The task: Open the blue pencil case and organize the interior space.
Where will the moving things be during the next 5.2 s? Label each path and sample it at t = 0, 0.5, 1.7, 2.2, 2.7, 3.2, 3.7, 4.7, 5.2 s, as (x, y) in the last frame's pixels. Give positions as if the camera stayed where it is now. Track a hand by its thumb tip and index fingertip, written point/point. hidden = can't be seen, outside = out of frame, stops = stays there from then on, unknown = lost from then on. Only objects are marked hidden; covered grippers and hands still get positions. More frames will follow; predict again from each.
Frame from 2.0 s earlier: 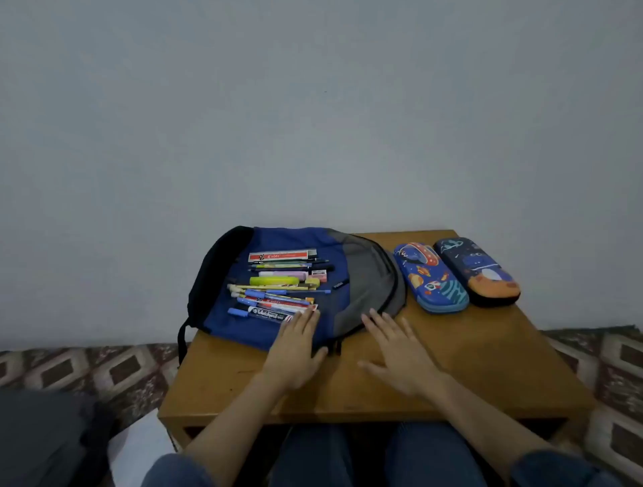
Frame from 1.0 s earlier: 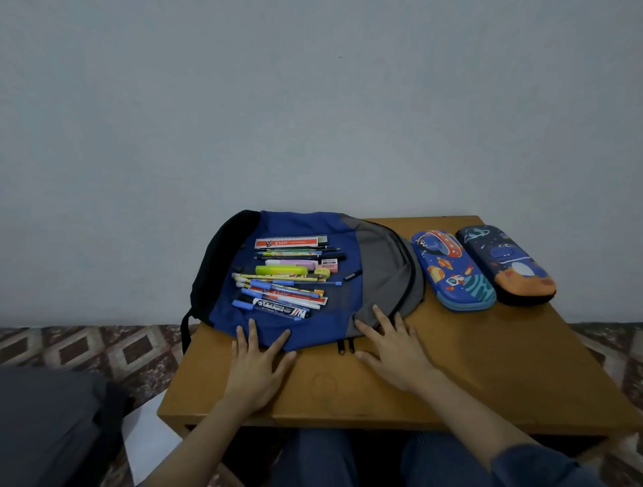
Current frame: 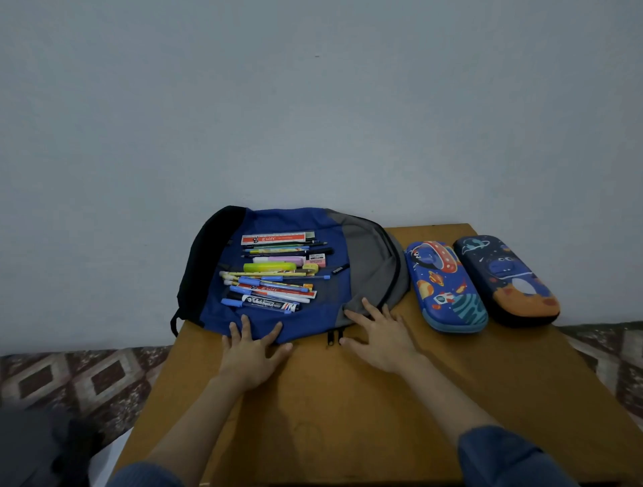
blue UFO-print pencil case: (446, 285) (445, 284) (446, 335) (418, 352) (428, 355) (421, 326) (424, 306) (424, 321) (399, 394)
left hand: (290, 342)/(277, 318) (340, 371)/(318, 331) (332, 371)/(316, 334) (331, 377)/(319, 342) (413, 394)/(364, 343) (412, 404)/(353, 318) (372, 374)/(351, 351) (330, 353)/(331, 358) (333, 348)/(332, 350)
right hand: (342, 335)/(345, 305) (432, 327)/(429, 290) (421, 363)/(489, 324) (467, 357)/(438, 321) (447, 358)/(477, 349) (426, 348)/(436, 343) (421, 323)/(415, 312) (429, 328)/(424, 327) (424, 428)/(390, 381)

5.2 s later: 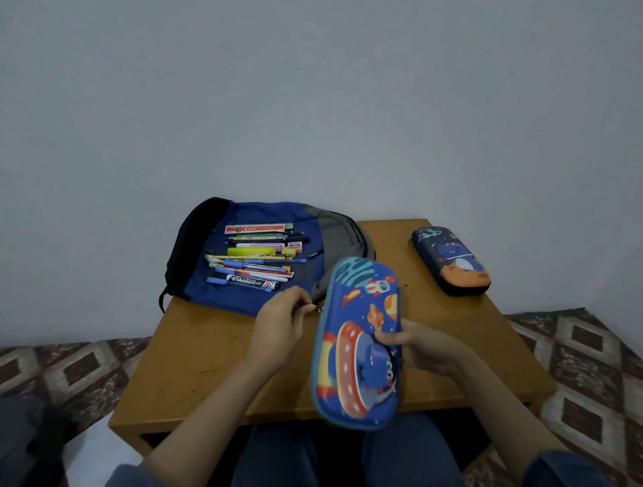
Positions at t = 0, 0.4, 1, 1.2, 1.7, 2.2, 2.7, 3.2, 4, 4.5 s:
blue UFO-print pencil case: (360, 339) (369, 343) (375, 284) (397, 291) (383, 300) (377, 300) (348, 318) (343, 331) (355, 362) (333, 334)
left hand: (308, 302)/(307, 304) (291, 286)/(291, 286) (312, 305)/(313, 308) (340, 323)/(340, 324) (302, 311)/(298, 316) (336, 294)/(323, 278) (371, 323)/(328, 281) (299, 304)/(312, 307) (293, 348)/(282, 318) (276, 326)/(267, 305)
right hand: (373, 342)/(352, 326) (406, 341)/(374, 340) (442, 276)/(402, 283) (393, 282)/(387, 285) (385, 298)/(380, 293) (376, 293)/(370, 291) (370, 287)/(355, 297) (391, 307)/(380, 316) (410, 343)/(408, 319) (387, 318)/(379, 297)

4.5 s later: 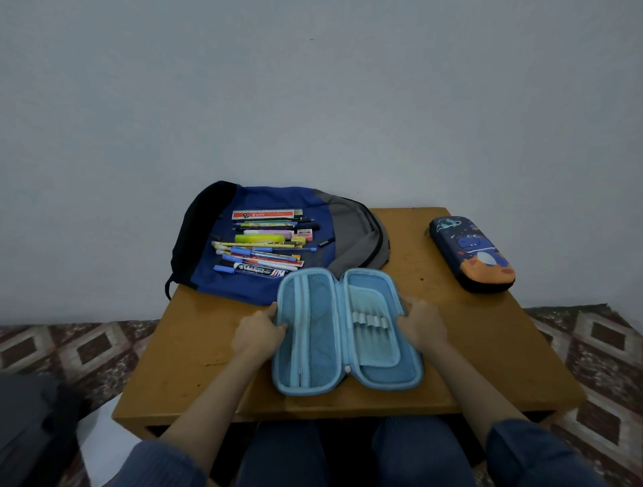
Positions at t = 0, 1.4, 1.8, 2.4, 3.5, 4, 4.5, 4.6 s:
blue UFO-print pencil case: (344, 329) (348, 321) (356, 327) (354, 330) stops
left hand: (284, 319)/(275, 296) (289, 308)/(286, 302) (301, 315)/(290, 289) (299, 337)/(296, 303) (299, 341)/(300, 305) (299, 338)/(305, 313) (298, 339)/(306, 324) (298, 340)/(305, 324)
right hand: (401, 315)/(393, 291) (400, 309)/(401, 288) (407, 314)/(413, 296) (310, 373)/(332, 349) (316, 306)/(335, 309) (308, 328)/(316, 321) (324, 330)/(331, 320) (324, 324)/(331, 315)

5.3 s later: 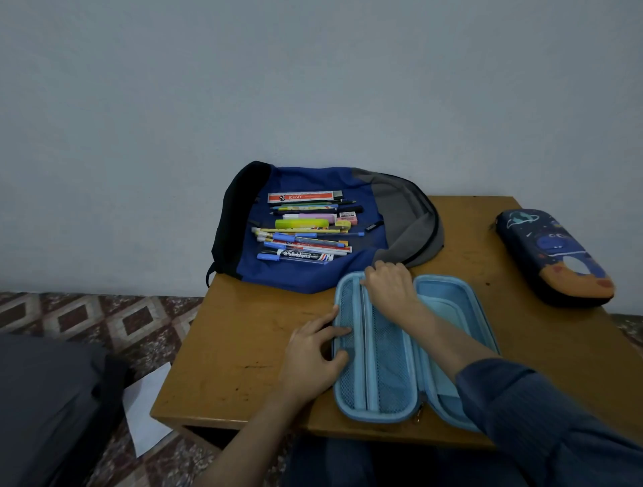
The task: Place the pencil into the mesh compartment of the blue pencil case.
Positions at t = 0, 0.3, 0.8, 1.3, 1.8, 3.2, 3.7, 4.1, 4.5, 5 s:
yellow patterned pencil with white cap: hidden hidden hidden (306, 234) (306, 234) (317, 291) (320, 303) (320, 304) (321, 299) (361, 331)
left hand: (346, 350)/(353, 330) (346, 349)/(353, 329) (311, 283)/(320, 277) (259, 231)/(261, 218) (271, 235)/(264, 232) (298, 257)/(297, 268) (301, 266)/(301, 277) (301, 267)/(301, 276) (298, 264)/(299, 268) (342, 288)/(330, 270)
right hand: (372, 304)/(379, 294) (367, 304)/(379, 296) (375, 334)/(368, 302) (372, 332)/(364, 299) (365, 325)/(365, 304) (366, 325)/(384, 336) (367, 326)/(379, 330) (358, 337)/(376, 331) (360, 331)/(382, 335) (368, 331)/(384, 339)

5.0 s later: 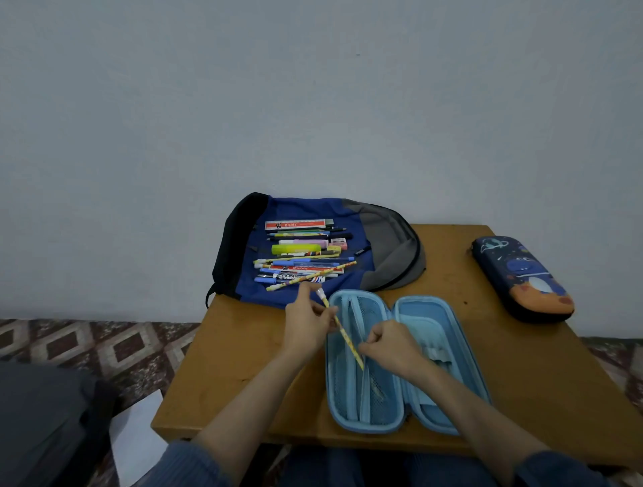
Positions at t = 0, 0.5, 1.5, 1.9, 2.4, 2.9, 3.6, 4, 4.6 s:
yellow patterned pencil with white cap: (351, 344) (358, 362) (380, 363) stops
yellow patterned pencil: (312, 275) (312, 275) (312, 275) (319, 274) (297, 292) (297, 298) (281, 290) (323, 320) (363, 369)
left hand: (333, 305)/(322, 288) (350, 327)/(339, 292) (362, 346)/(360, 345) (294, 286)/(291, 275) (278, 295)/(276, 294) (274, 302)/(273, 302) (237, 253)/(239, 247) (282, 278)/(287, 276) (337, 314)/(337, 320)
right hand: (357, 344)/(371, 351) (356, 346)/(367, 353) (388, 334)/(382, 308) stops

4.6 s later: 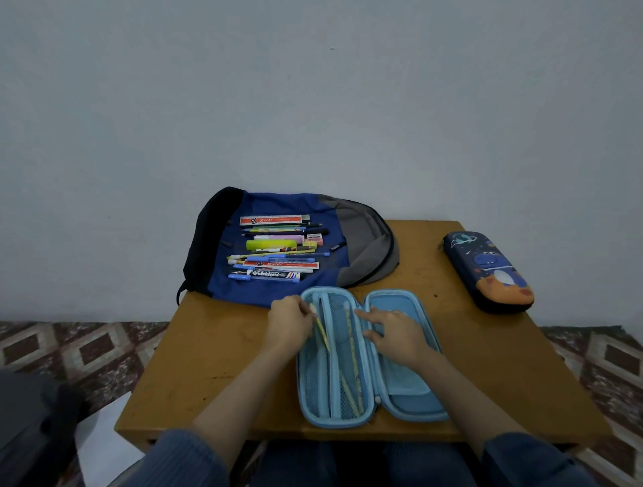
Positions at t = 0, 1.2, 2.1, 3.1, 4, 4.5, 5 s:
yellow patterned pencil: (335, 362) (347, 360) stops
yellow pencil with eraser cap: (272, 254) (272, 254) (272, 254) (272, 254) (293, 226) (269, 292) (287, 306)
left hand: (311, 309)/(310, 315) (345, 341)/(335, 341) (327, 321)/(322, 301) (239, 266)/(240, 248) (264, 222)/(258, 223) (251, 256)/(232, 236) (259, 283)/(246, 270)
right hand: (361, 325)/(353, 301) (361, 327)/(355, 306) (368, 319)/(360, 298) (365, 313)/(362, 294) (366, 318)/(366, 300) stops

